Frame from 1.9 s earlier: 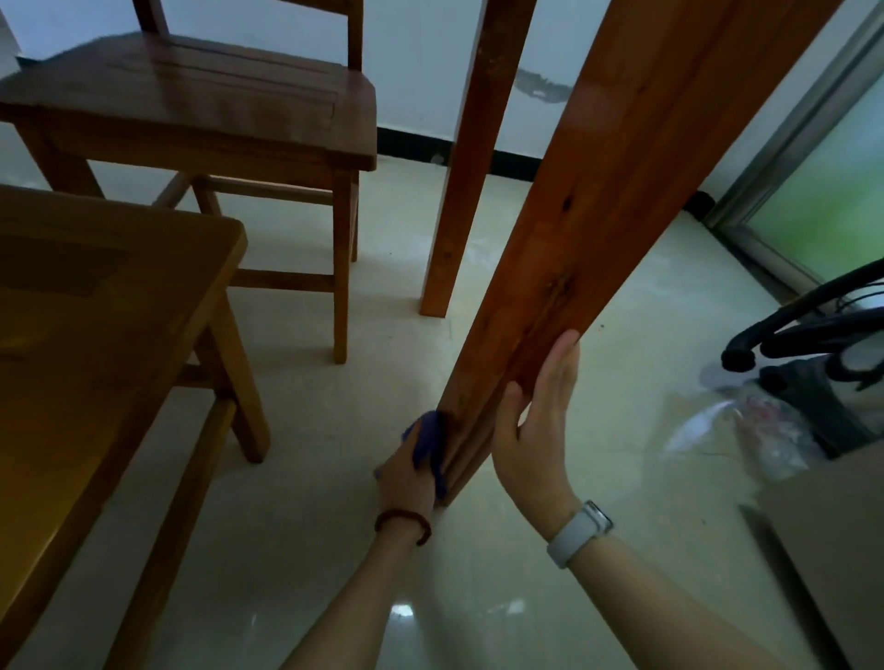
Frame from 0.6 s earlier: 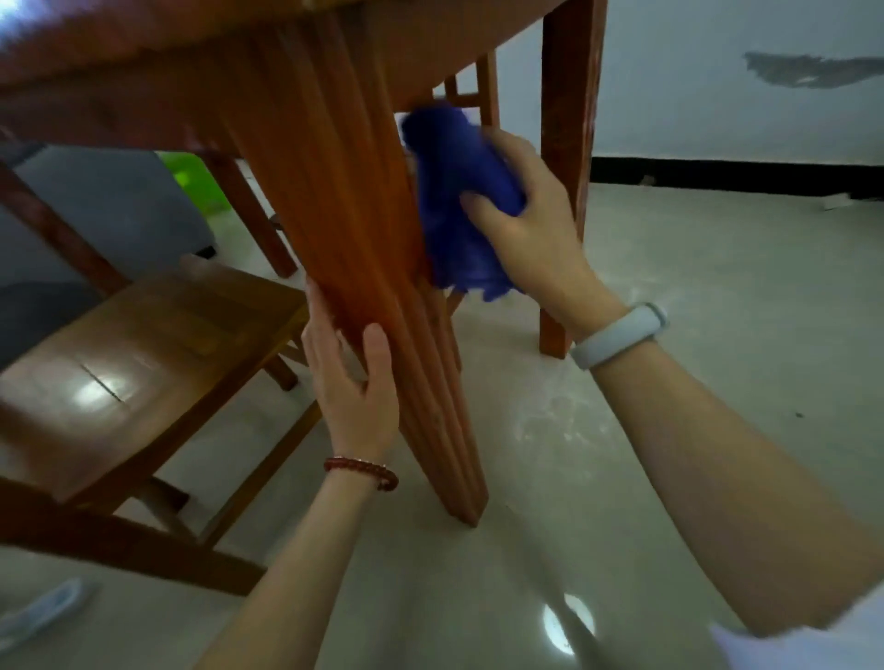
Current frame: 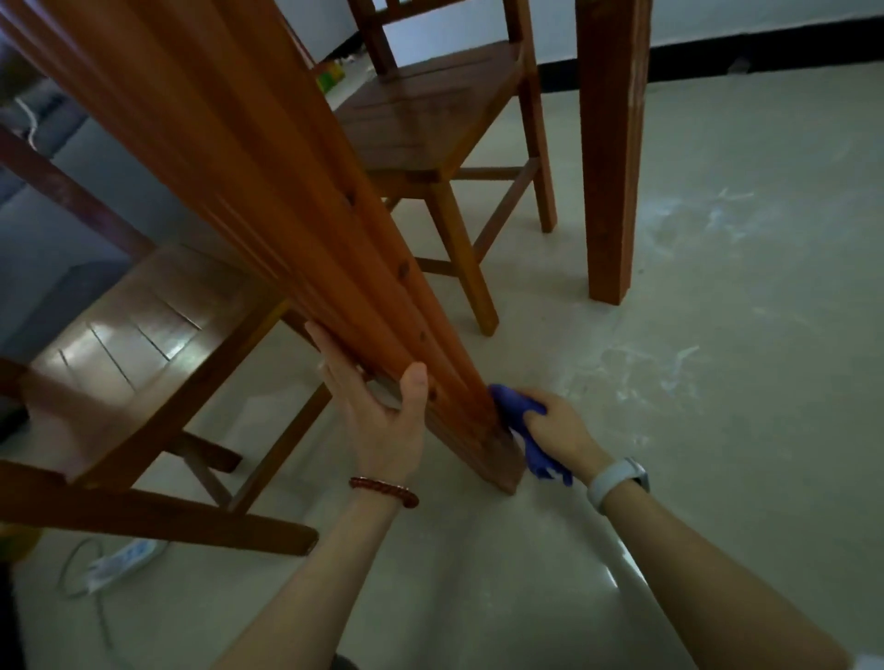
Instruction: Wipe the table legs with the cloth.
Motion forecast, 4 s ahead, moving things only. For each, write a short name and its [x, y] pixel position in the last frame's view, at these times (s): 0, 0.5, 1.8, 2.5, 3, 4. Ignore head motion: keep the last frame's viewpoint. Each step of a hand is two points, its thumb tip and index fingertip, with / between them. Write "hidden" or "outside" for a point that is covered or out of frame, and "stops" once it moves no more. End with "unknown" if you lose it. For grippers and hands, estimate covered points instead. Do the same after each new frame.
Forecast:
blue cloth: [526, 428] [521, 451] hidden hidden outside outside
left hand: [429, 361]/[316, 312] [429, 396]/[339, 342] unknown
right hand: [526, 412]/[506, 390] [522, 446]/[521, 403] unknown

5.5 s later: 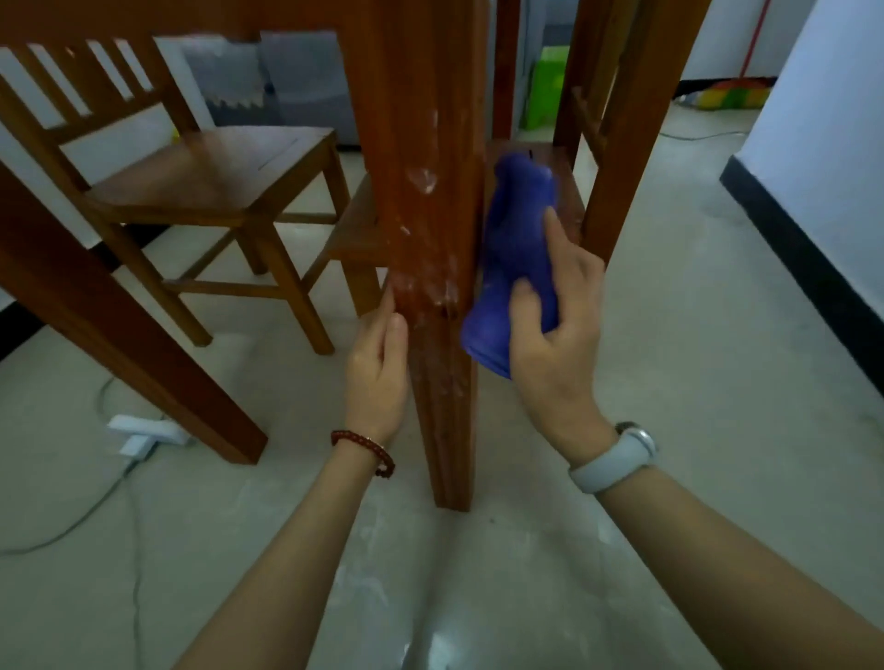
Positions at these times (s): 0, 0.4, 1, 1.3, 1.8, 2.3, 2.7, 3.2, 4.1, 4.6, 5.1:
blue cloth: [515, 260] [506, 516] [512, 421] [538, 217] [474, 504] [431, 317] [425, 184] [432, 158] [392, 477] [381, 288] [411, 411]
left hand: [400, 312]/[398, 273] [405, 390]/[408, 360] [414, 385]/[416, 360] [392, 312]/[389, 266] [311, 343]/[342, 324] [328, 319]/[349, 292] [343, 271]/[352, 232] [328, 239]/[366, 212] [382, 433]/[375, 414] [383, 296]/[360, 254] [419, 431]/[413, 412]
right hand: [520, 283]/[551, 216] [505, 476]/[503, 473] [517, 408]/[521, 369] [543, 264]/[572, 163] [472, 499]/[444, 487] [456, 359]/[426, 327] [467, 180]/[465, 90] [470, 155]/[477, 68] [394, 476]/[399, 435] [453, 336]/[484, 276] [462, 427]/[484, 396]

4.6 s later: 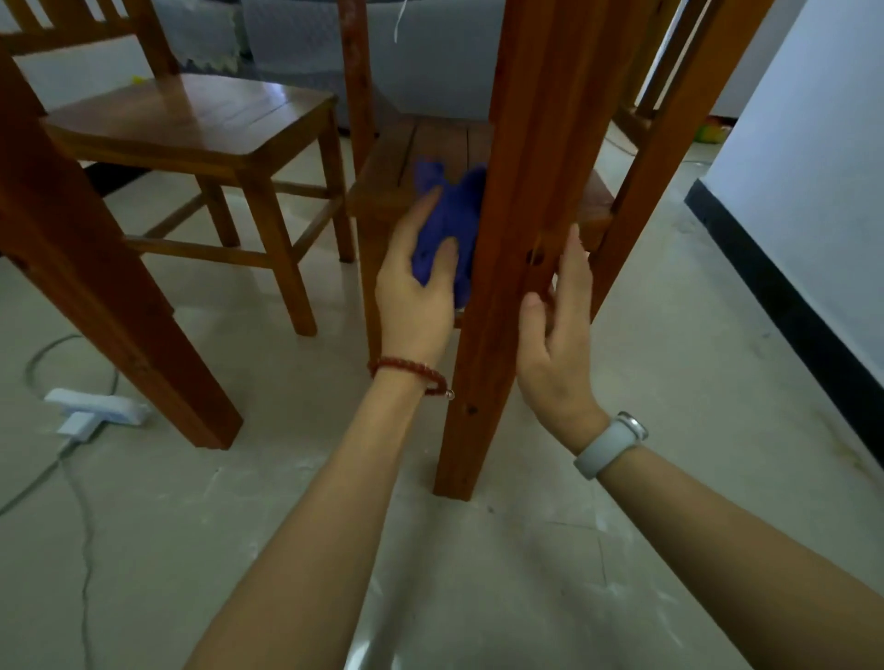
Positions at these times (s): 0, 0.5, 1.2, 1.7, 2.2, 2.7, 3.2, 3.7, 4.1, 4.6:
blue cloth: [450, 228] [434, 384] [433, 390] [451, 391] [464, 492] [529, 439] [500, 460] [486, 491] [487, 472] [556, 338]
left hand: [453, 237]/[430, 188] [442, 405]/[439, 383] [445, 428]/[441, 406] [484, 401]/[461, 392] [464, 461]/[445, 471] [460, 449]/[468, 448] [457, 383]/[449, 376] [451, 410]/[445, 403] [448, 428]/[443, 418] [473, 370]/[458, 344]
right hand: [532, 284]/[569, 222] [493, 401]/[516, 369] [492, 406]/[505, 370] [497, 413]/[505, 364] [533, 447]/[531, 407] [528, 433]/[549, 400] [498, 455]/[502, 443] [491, 481]/[493, 483] [484, 470]/[500, 464] [545, 348]/[576, 317]

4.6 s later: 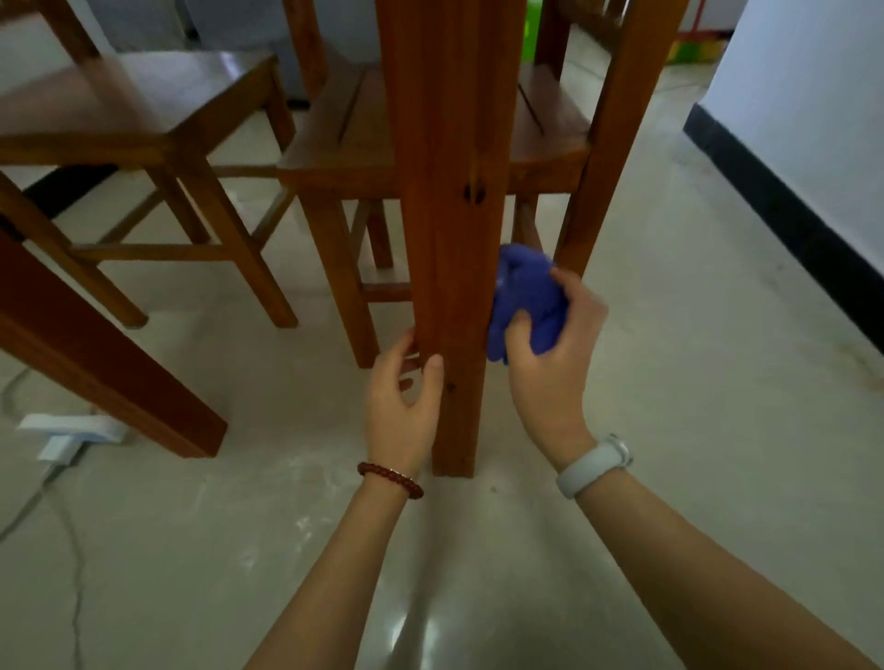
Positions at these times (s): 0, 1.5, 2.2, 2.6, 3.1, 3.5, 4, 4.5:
blue cloth: [525, 301] [586, 12] hidden hidden hidden hidden [510, 107] [561, 486]
left hand: [436, 349]/[417, 321] [515, 175]/[395, 98] [416, 128]/[419, 88] [404, 119]/[420, 87] outside [455, 12]/outside [426, 204]/[382, 109] [470, 452]/[451, 414]
right hand: [515, 314]/[545, 273] outside unknown

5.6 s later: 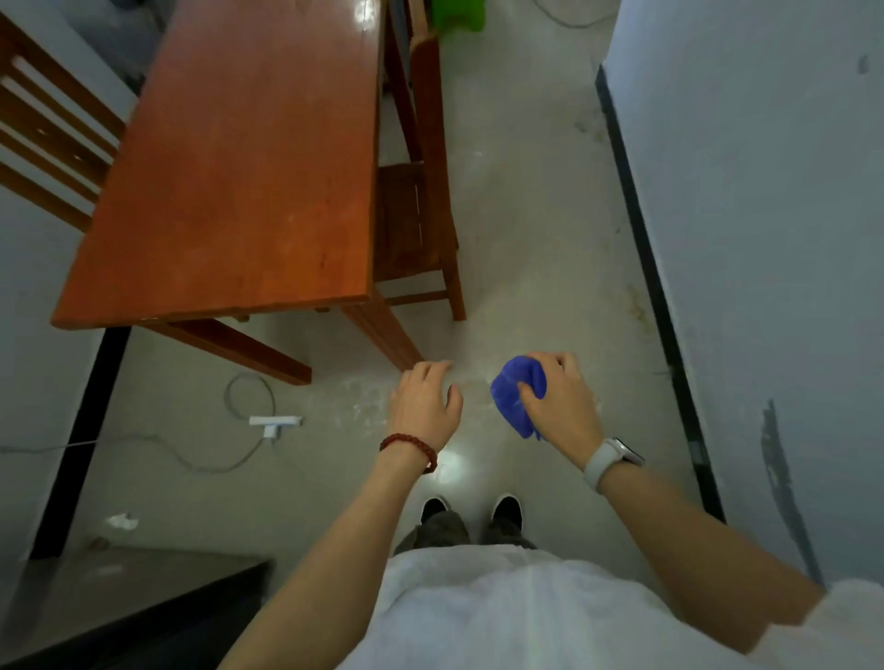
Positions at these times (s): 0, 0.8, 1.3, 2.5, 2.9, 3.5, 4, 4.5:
blue cloth: [517, 391] [589, 190] [582, 93] outside [422, 57] outside [406, 51] [420, 102]
left hand: [455, 381]/[450, 361] [560, 169]/[550, 164] [558, 84]/[543, 88] outside [398, 61]/[386, 61] [381, 15]/[367, 13] [380, 17]/[365, 17] [391, 40]/[370, 39]
right hand: [521, 380]/[526, 357] [594, 177]/[596, 165] [584, 78]/[578, 74] outside [424, 51]/[419, 43] outside [405, 44]/[400, 37] [419, 97]/[411, 93]

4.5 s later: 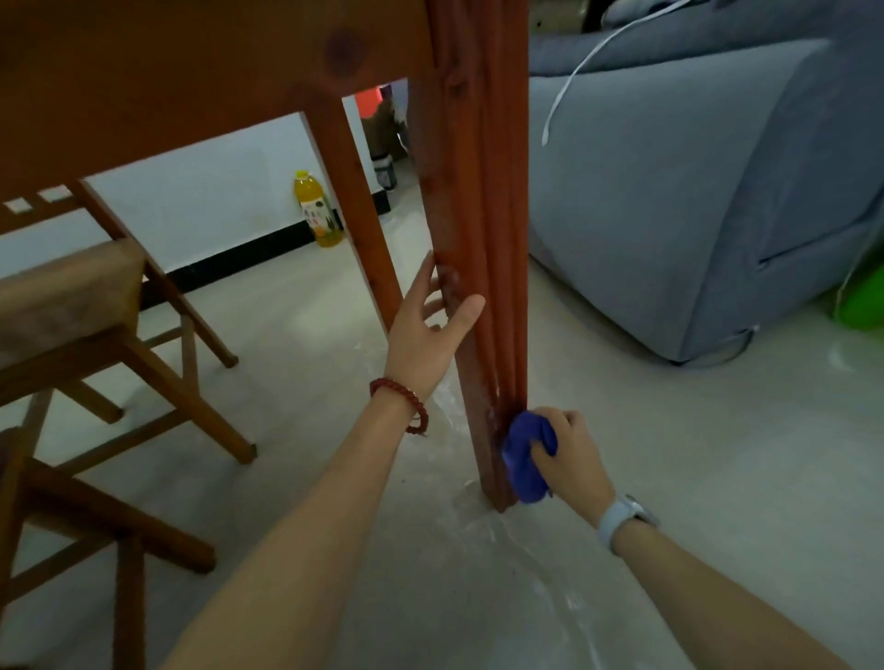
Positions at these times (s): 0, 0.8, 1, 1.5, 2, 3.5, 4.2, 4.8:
blue cloth: [526, 453] [503, 420] [499, 432] [490, 370] [496, 487] [438, 312] [478, 487] [571, 456]
left hand: [477, 291]/[433, 248] [472, 374]/[455, 341] [458, 368]/[452, 342] [422, 368]/[429, 356] [461, 454]/[460, 435] [456, 308]/[432, 279] [477, 477]/[472, 459] [486, 469]/[481, 472]
right hand: [535, 443]/[530, 415] [508, 421]/[527, 391] [495, 445]/[507, 421] [492, 377]/[519, 356] [501, 481]/[512, 459] [531, 383]/[536, 336] [565, 462]/[563, 437] [579, 451]/[601, 435]

